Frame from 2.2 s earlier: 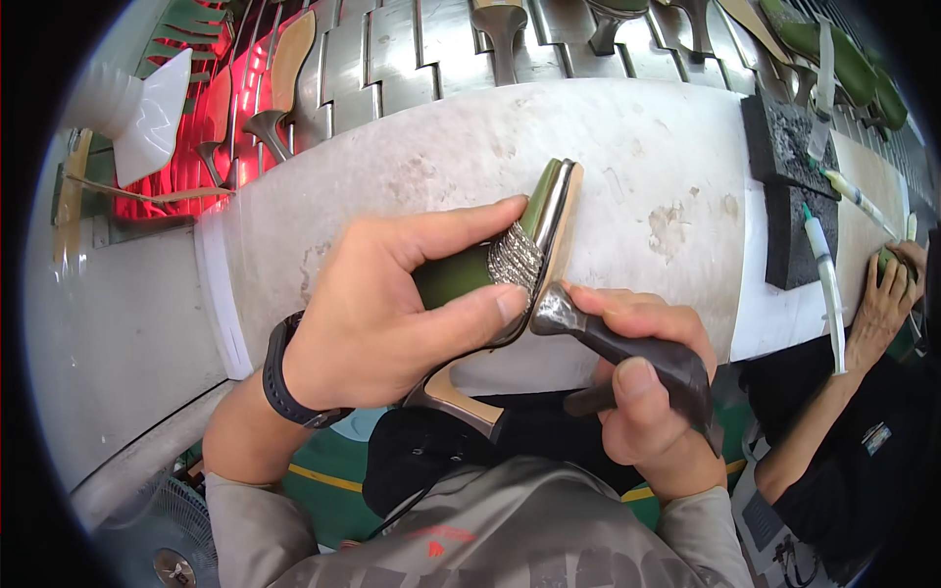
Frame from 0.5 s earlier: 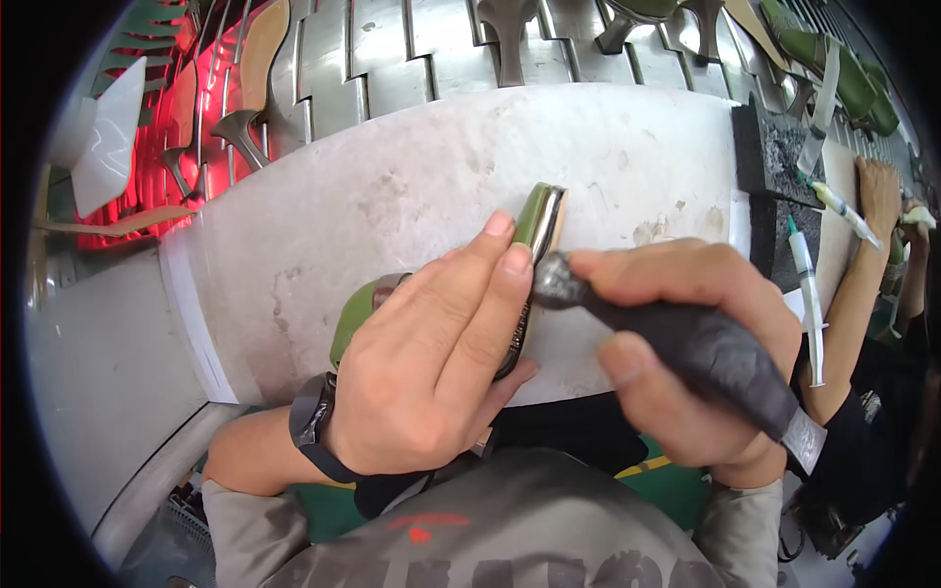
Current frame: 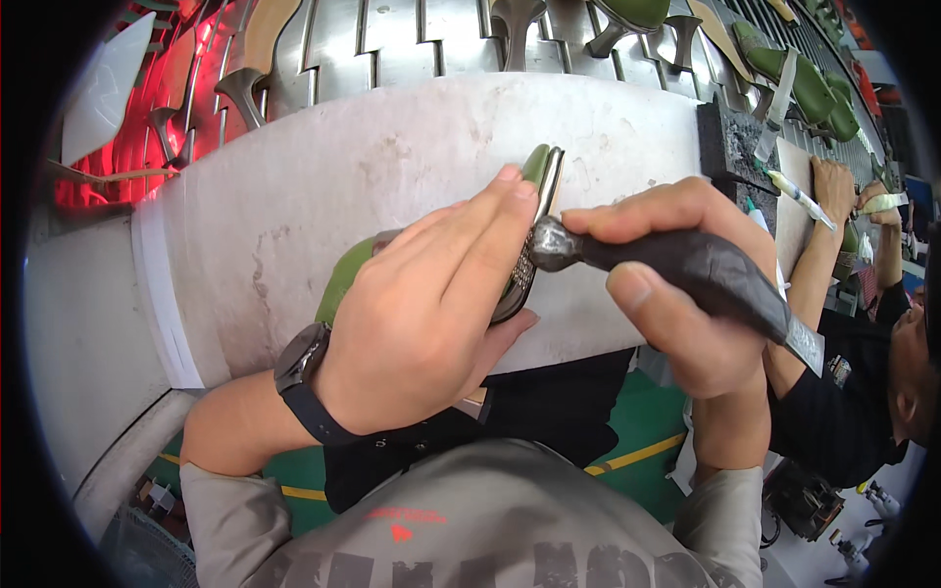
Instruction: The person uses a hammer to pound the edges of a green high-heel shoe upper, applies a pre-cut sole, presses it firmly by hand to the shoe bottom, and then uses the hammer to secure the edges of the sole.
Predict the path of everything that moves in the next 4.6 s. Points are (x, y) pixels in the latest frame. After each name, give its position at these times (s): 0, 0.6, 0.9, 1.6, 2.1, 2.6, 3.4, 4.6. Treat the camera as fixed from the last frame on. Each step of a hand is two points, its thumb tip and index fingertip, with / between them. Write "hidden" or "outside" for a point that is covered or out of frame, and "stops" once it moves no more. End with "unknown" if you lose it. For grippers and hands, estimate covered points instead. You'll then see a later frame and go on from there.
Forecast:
dark cobbler's hammer: (676, 265) (580, 426) (512, 454) (526, 434) (624, 413) (646, 409) (686, 306) outside
green high-heel shoe with glitter strap: (463, 265) (457, 280) (453, 290) (461, 282) (522, 286) (538, 277) (527, 273) (506, 398)
left hand: (496, 308)/(533, 175) (504, 302)/(539, 182) (486, 311)/(526, 178) (460, 285)/(467, 220) (518, 323)/(519, 178) (519, 330)/(512, 185) (524, 316)/(519, 158) (639, 398)/(726, 336)
right hand: (617, 278)/(605, 230) (526, 386)/(556, 350) (465, 401)/(491, 374) (463, 420)/(462, 383) (580, 392)/(618, 350) (595, 383)/(609, 345) (635, 303)/(633, 260) outside/(724, 546)

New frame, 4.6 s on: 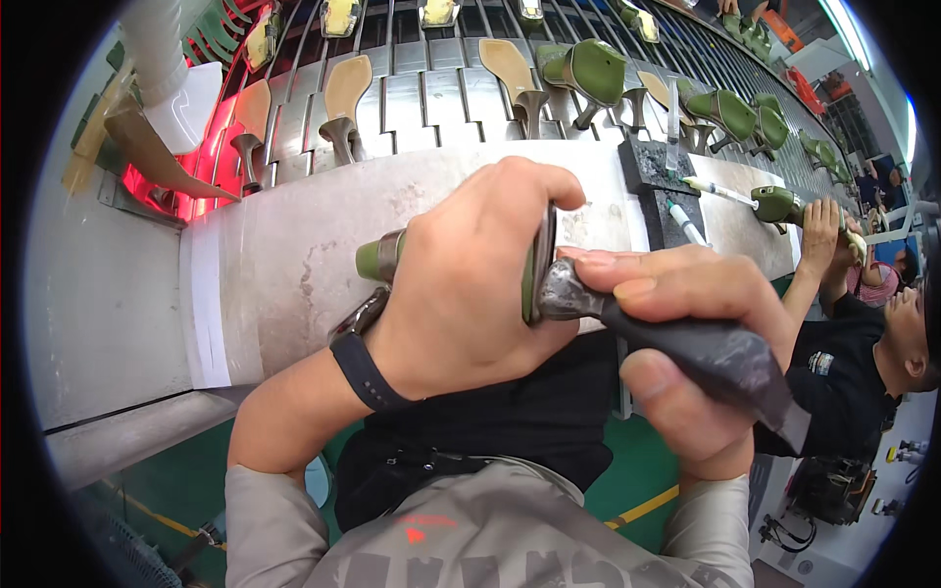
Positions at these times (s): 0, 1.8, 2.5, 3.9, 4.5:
dark cobbler's hammer: (691, 347) (556, 399) (528, 252) (535, 212) (581, 279)
green high-heel shoe with glitter strap: (485, 265) (414, 300) (416, 300) (428, 292) (433, 291)
left hand: (574, 282)/(573, 185) (455, 343)/(450, 322) (465, 344)/(461, 328) (469, 332)/(469, 314) (505, 344)/(476, 302)
right hand: (623, 391)/(639, 292) (505, 399)/(500, 349) (454, 246)/(456, 233) (517, 167)/(505, 198) (605, 254)/(574, 262)

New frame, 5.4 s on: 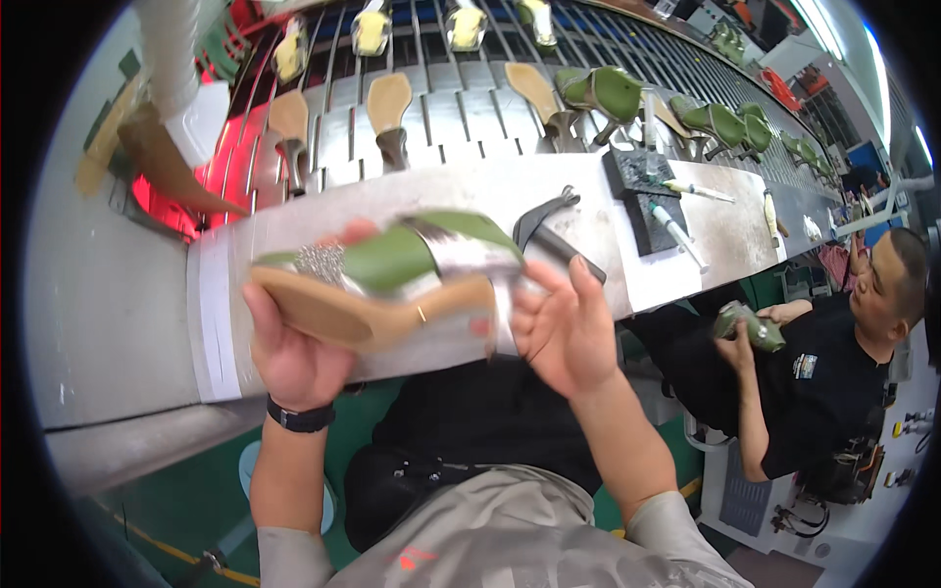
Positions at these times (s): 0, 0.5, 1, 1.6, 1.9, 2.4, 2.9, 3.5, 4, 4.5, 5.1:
green high-heel shoe with glitter strap: (397, 272) (467, 80) (481, 84) stops
green shoe upper on last with glitter strap: (290, 51) (290, 51) (290, 51) (290, 51) (290, 51) (290, 51) (290, 51) (290, 51) (382, 245) (357, 224) (343, 233)
tan sole with metallic heel: hidden hidden (607, 69) (607, 69) (607, 69) (607, 69) outside outside (390, 186) (375, 243) (391, 242)
tan sole with metallic heel: (669, 118) (669, 118) (669, 118) (646, 41) (627, 48) (646, 91) hidden hidden hidden hidden hidden
left hand: (237, 282)/(313, 218) (454, 268)/(459, 252) (460, 272)/(463, 265) (465, 287)/(467, 269) (462, 293)/(463, 274) (460, 297)/(462, 275) (465, 297)/(462, 273) (457, 294)/(455, 274) (284, 200)/(320, 184) (232, 195)/(273, 173) (221, 208)/(274, 185)
right hand: (575, 262)/(514, 254) (469, 83)/(488, 81) (666, 71)/(666, 71) (646, 52)/(659, 60) (637, 55)/(650, 57) (626, 117)/(627, 109) (572, 14)/(589, 21) (532, 13)/outside (363, 210)/(378, 213) (444, 214)/(403, 230) (430, 291)/(435, 276)

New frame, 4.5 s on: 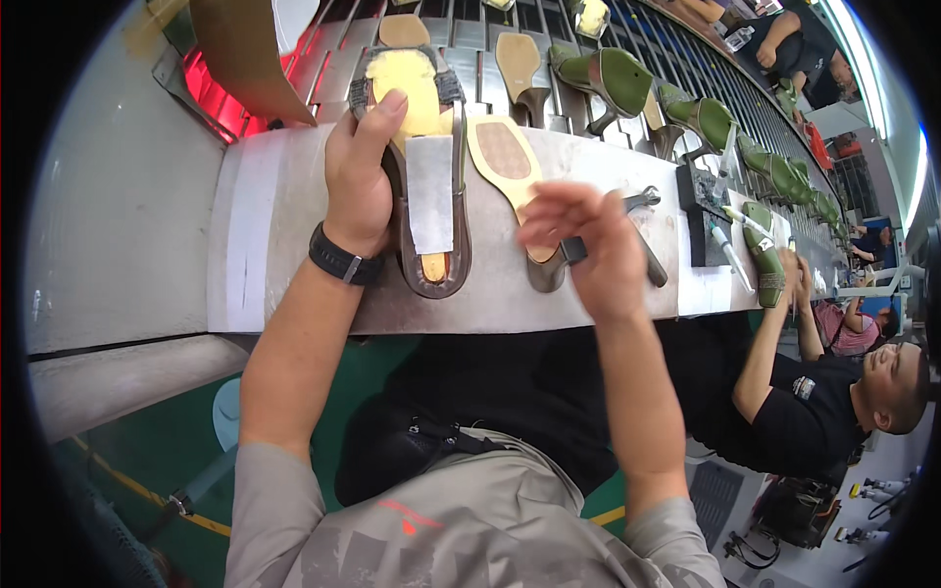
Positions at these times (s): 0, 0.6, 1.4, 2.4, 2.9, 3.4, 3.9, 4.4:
green shoe upper on last with glitter strap: (421, 169) (405, 175) (473, 218) (492, 295) (447, 322) (519, 219) (554, 227) (578, 234)
tan sole with metallic heel: (519, 191) (515, 195) (610, 371) (584, 380) (567, 424) (634, 259) (655, 262) (667, 286)
left hand: (379, 87)/(424, 83) (365, 95)/(419, 97) (570, 194)/(565, 105) (603, 409)/(618, 260) (600, 354)/(583, 327) (595, 150)/(623, 142) (656, 305)/(614, 129) (667, 294)/(630, 166)
right hand: (608, 187)/(547, 188) (546, 253)/(553, 239) (607, 389)/(574, 372) (591, 403)/(545, 413) (536, 441)/(523, 453) (645, 283)/(599, 261) (668, 292)/(627, 275) (660, 318)/(628, 289)

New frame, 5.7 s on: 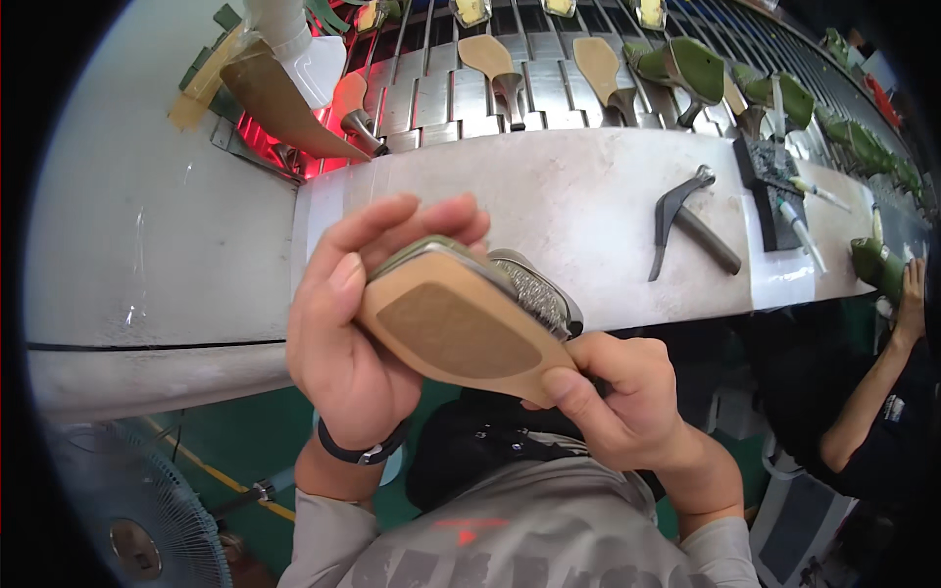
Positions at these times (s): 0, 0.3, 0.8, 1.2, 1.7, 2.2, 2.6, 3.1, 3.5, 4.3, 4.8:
green shoe upper on last with glitter strap: (500, 287) (490, 305) (502, 316) (538, 321) (513, 297) (613, 293) (624, 290) (518, 275) (500, 254) (502, 267) (528, 266)
tan sole with metallic heel: (470, 338) (452, 370) (471, 386) (501, 403) (486, 358) (605, 354) (641, 263) (549, 296) (525, 277) (533, 271) (569, 264)
left hand: (321, 237)/(414, 191) (284, 321)/(348, 264) (289, 364)/(358, 296) (474, 496)/(451, 327) (509, 330)/(445, 269) (599, 290)/(586, 248) (495, 184)/(549, 196) (488, 126)/(563, 179) (455, 126)/(557, 192) (532, 146)/(546, 166) (549, 124)/(572, 155)
right hand: (530, 387)/(540, 376) (501, 378)/(539, 377) (521, 365)/(569, 382) (550, 384)/(589, 399) (527, 379)/(539, 380) (586, 387)/(670, 292) (770, 278)/(743, 261) (542, 244)/(529, 165) (575, 273)/(539, 222) (558, 219)/(533, 184) (535, 205)/(567, 230)

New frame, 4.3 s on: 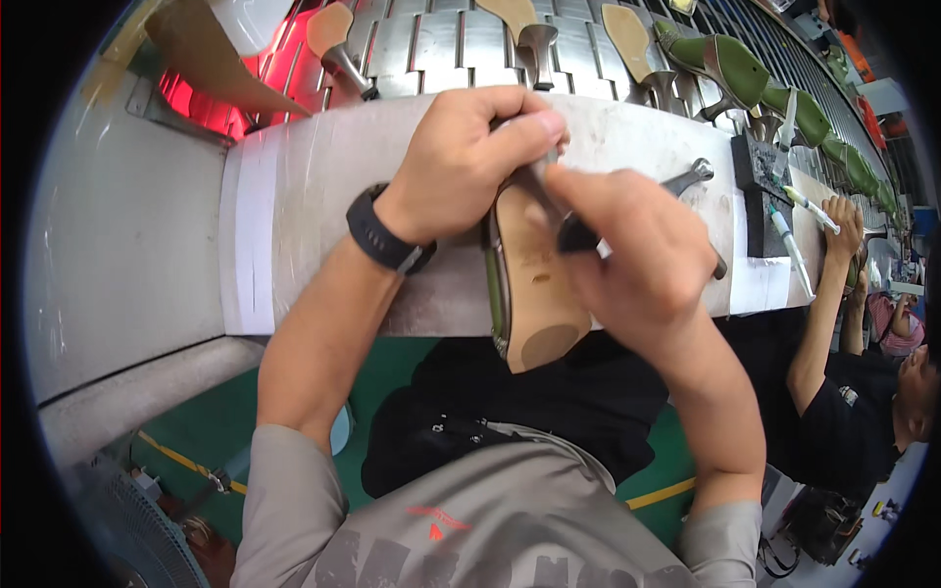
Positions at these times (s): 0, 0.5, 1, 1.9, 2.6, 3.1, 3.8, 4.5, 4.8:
green shoe upper on last with glitter strap: (500, 265) (523, 258) (532, 264) (510, 248) (485, 204) (501, 212) (522, 192) (549, 198) (555, 197)
tan sole with metallic heel: (538, 272) (573, 261) (578, 260) (556, 246) (510, 248) (520, 248) (553, 228) (582, 203) (589, 181)
left hand: (550, 118)/(554, 141) (572, 95)/(584, 132) (577, 92)/(579, 130) (517, 132)/(498, 99) (489, 304)/(467, 224) (497, 289)/(471, 223) (511, 238)/(502, 150) (551, 250)/(582, 118) (551, 260)/(576, 119)
right hand: (574, 212)/(560, 172) (543, 189)/(569, 217) (558, 220)/(607, 240) (527, 202)/(558, 173) (498, 254)/(489, 171) (532, 248)/(531, 150) (607, 199)/(636, 139) (647, 193)/(633, 173) (638, 182)/(636, 151)

